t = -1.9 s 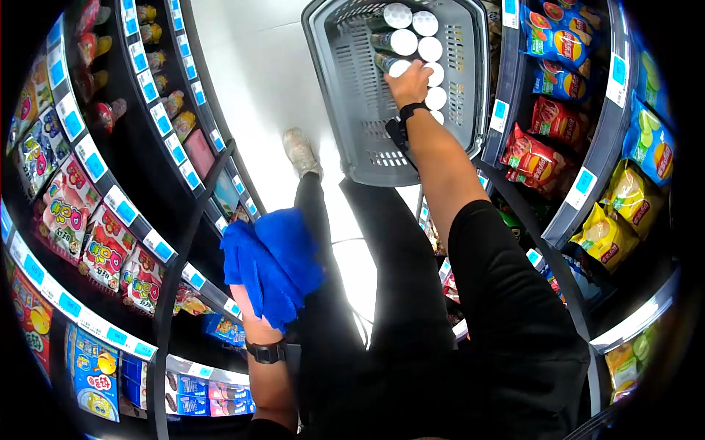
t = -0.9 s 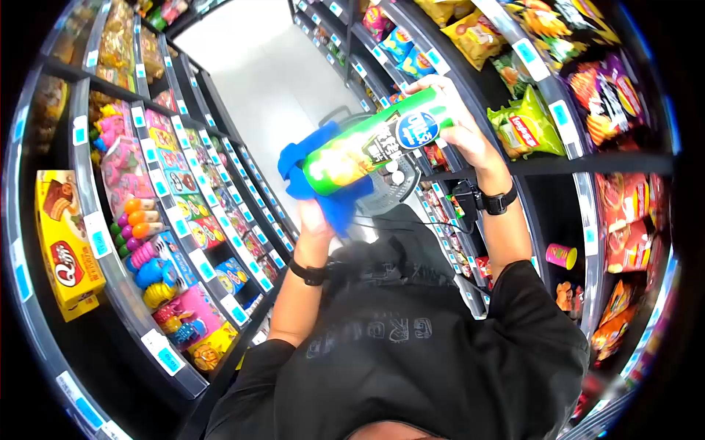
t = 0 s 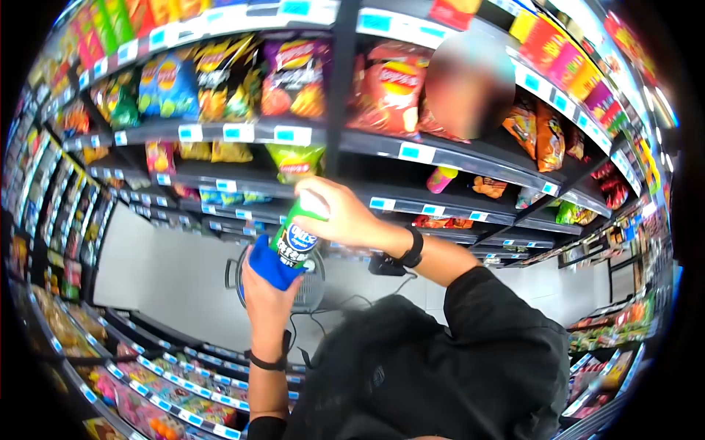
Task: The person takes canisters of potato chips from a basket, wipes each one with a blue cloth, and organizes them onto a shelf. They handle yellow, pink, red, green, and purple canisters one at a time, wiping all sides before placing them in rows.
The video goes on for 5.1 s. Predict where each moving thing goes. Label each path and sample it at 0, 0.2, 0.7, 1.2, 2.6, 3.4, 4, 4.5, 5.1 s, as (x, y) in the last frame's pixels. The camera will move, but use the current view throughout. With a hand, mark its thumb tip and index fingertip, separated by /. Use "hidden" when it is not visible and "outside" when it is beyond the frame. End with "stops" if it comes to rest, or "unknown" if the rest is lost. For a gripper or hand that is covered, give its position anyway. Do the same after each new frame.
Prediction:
blue cloth: (272, 264) (339, 257) (448, 235) (464, 236) (377, 256) (442, 216) (490, 237) (503, 226) (434, 198)
green chip canister: (295, 236) (365, 214) (465, 218) (468, 216) (379, 243) (428, 226) (461, 198) (551, 198) outside
left hand: (300, 279)/(253, 246) (365, 292)/(334, 244) (457, 253)/(454, 198) (481, 250)/(462, 210) (383, 254)/(375, 204) (460, 226)/(446, 176) (501, 236)/(472, 197) (517, 225)/(503, 198) (431, 176)/(441, 172)
right hand: (299, 222)/(301, 195) (383, 200)/(386, 177) (500, 215)/(502, 181) (503, 206)/(491, 168) (426, 272)/(400, 249) (442, 247)/(455, 209) (498, 241)/(510, 200) (590, 199)/(577, 146) outside

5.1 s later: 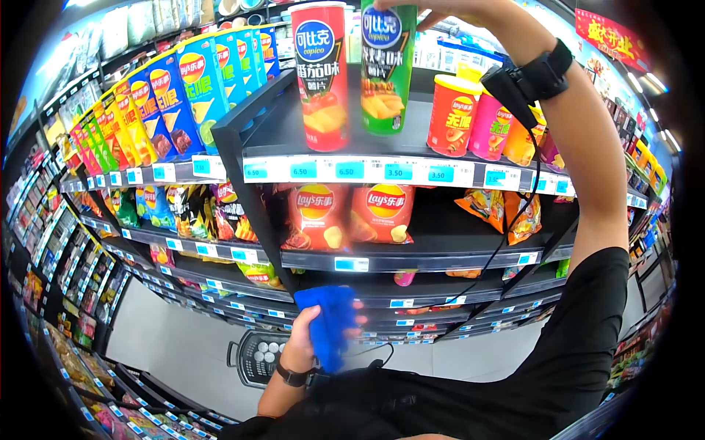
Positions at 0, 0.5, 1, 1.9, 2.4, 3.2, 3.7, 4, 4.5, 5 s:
blue cloth: (328, 321) (322, 315) (335, 327) (326, 361) (244, 371) (228, 375) (253, 382) (281, 410) (299, 422) (279, 422)
green chip canister: (387, 66) (375, 77) stops
left hand: (316, 305)/(346, 292) (307, 297)/(337, 286) (304, 298)/(345, 291) (305, 356)/(321, 346) (215, 365)/(234, 354) (234, 357)/(228, 349) (258, 378)/(250, 375) (286, 408)/(283, 412) (301, 420)/(302, 425) (280, 417)/(281, 420)
right hand: (377, 2)/(381, 9) (364, 12)/(358, 14) (495, 58)/(482, 7) (325, 352)/(314, 342) (242, 359)/(240, 356) (221, 351)/(223, 346) (255, 356)/(259, 354) (297, 357)/(297, 348) (268, 366)/(263, 353) (272, 370)/(266, 356)

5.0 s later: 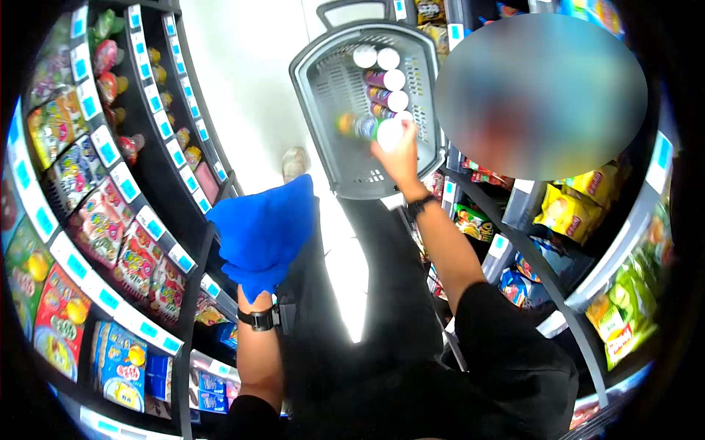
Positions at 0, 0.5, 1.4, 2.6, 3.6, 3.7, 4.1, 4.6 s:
blue cloth: (262, 233) outside outside outside outside outside outside outside
green chip canister: (370, 129) outside outside outside outside outside outside hidden
left hand: (281, 238)/(266, 223) outside outside outside outside outside outside outside
right hand: (375, 141)/(404, 118) outside/(533, 405) outside outside/(498, 432) outside outside outside unknown

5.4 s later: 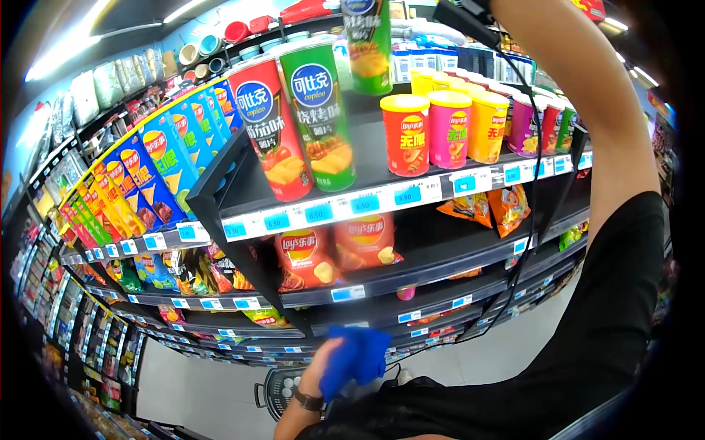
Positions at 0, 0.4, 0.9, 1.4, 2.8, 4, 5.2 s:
blue cloth: (354, 357) (372, 327) (380, 314) (379, 312) (314, 329) outside (241, 431)
green chip canister: (367, 38) (349, 95) (337, 97) (337, 99) hidden hidden hidden
left hand: (337, 336)/(359, 336) (354, 312)/(377, 308) (361, 299)/(383, 295) (361, 297)/(381, 291) (293, 315)/(312, 299) outside/(269, 436) (230, 432)/(238, 422)
right hand: outside (329, 50)/(321, 51) (316, 42)/(308, 48) (320, 46)/(307, 60) (364, 83)/(356, 69) (310, 402)/(305, 397) (254, 403)/(249, 389)

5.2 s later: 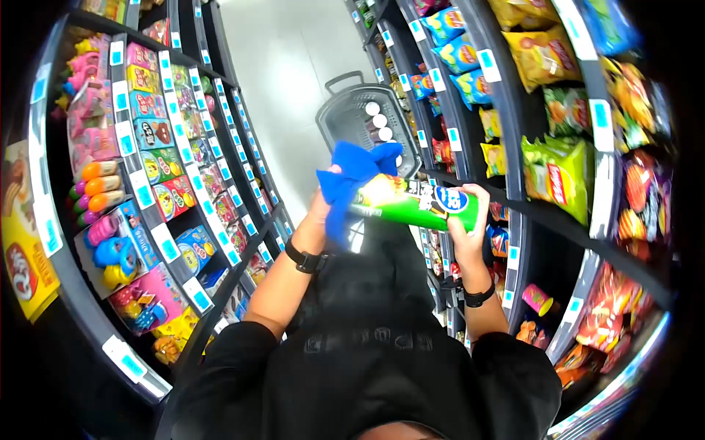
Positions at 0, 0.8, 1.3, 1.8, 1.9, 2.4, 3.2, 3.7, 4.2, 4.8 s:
blue cloth: (352, 181) (470, 276) (475, 379) (501, 385) (526, 380) (544, 372) (532, 382) (542, 382) (541, 396) (509, 410)
green chip canister: (416, 203) (474, 277) (454, 333) (480, 319) (502, 297) (516, 295) (518, 300) (513, 310) (498, 322) (486, 354)
left hand: (337, 167)/(362, 157) (455, 323)/(512, 301) (478, 396)/(495, 363) (514, 392)/(526, 362) (530, 391)/(546, 358) (540, 391)/(568, 342) (539, 391)/(554, 362) (558, 384)/(570, 366) (559, 398)/(559, 382) (514, 421)/(522, 391)
right hand: (449, 215)/(464, 187) (514, 337)/(532, 324) (509, 406)/(539, 386) (542, 396)/(567, 370) (543, 383)/(559, 349) (506, 378)/(526, 353) (506, 382)/(529, 371) (497, 398)/(521, 380) (494, 384)/(521, 374) (518, 421)/(548, 403)

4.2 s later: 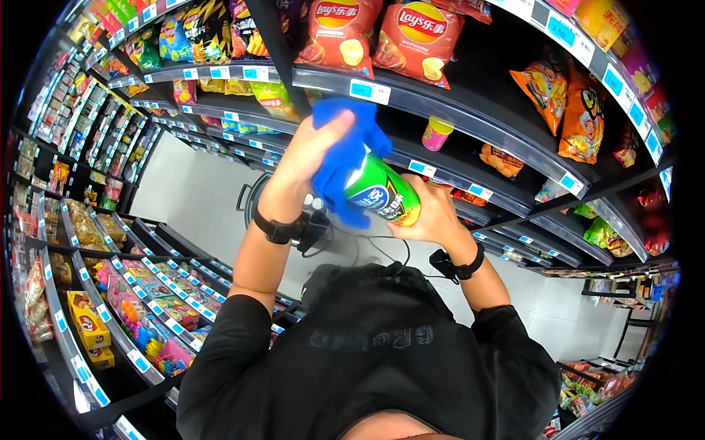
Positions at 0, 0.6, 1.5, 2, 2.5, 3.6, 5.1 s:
blue cloth: (347, 152) (386, 214) (367, 127) (327, 120) (328, 123) (310, 106) (209, 231)
green chip canister: (380, 189) (414, 217) hidden outside outside hidden hidden
left hand: (348, 112)/(369, 113) (388, 211)/(414, 183) (355, 100)/(383, 109) (318, 95)/(341, 102) (317, 99)/(339, 103) (300, 82)/(325, 88) (202, 231)/(209, 222)
right hand: (391, 223)/(400, 179) (441, 205)/(451, 132) unknown

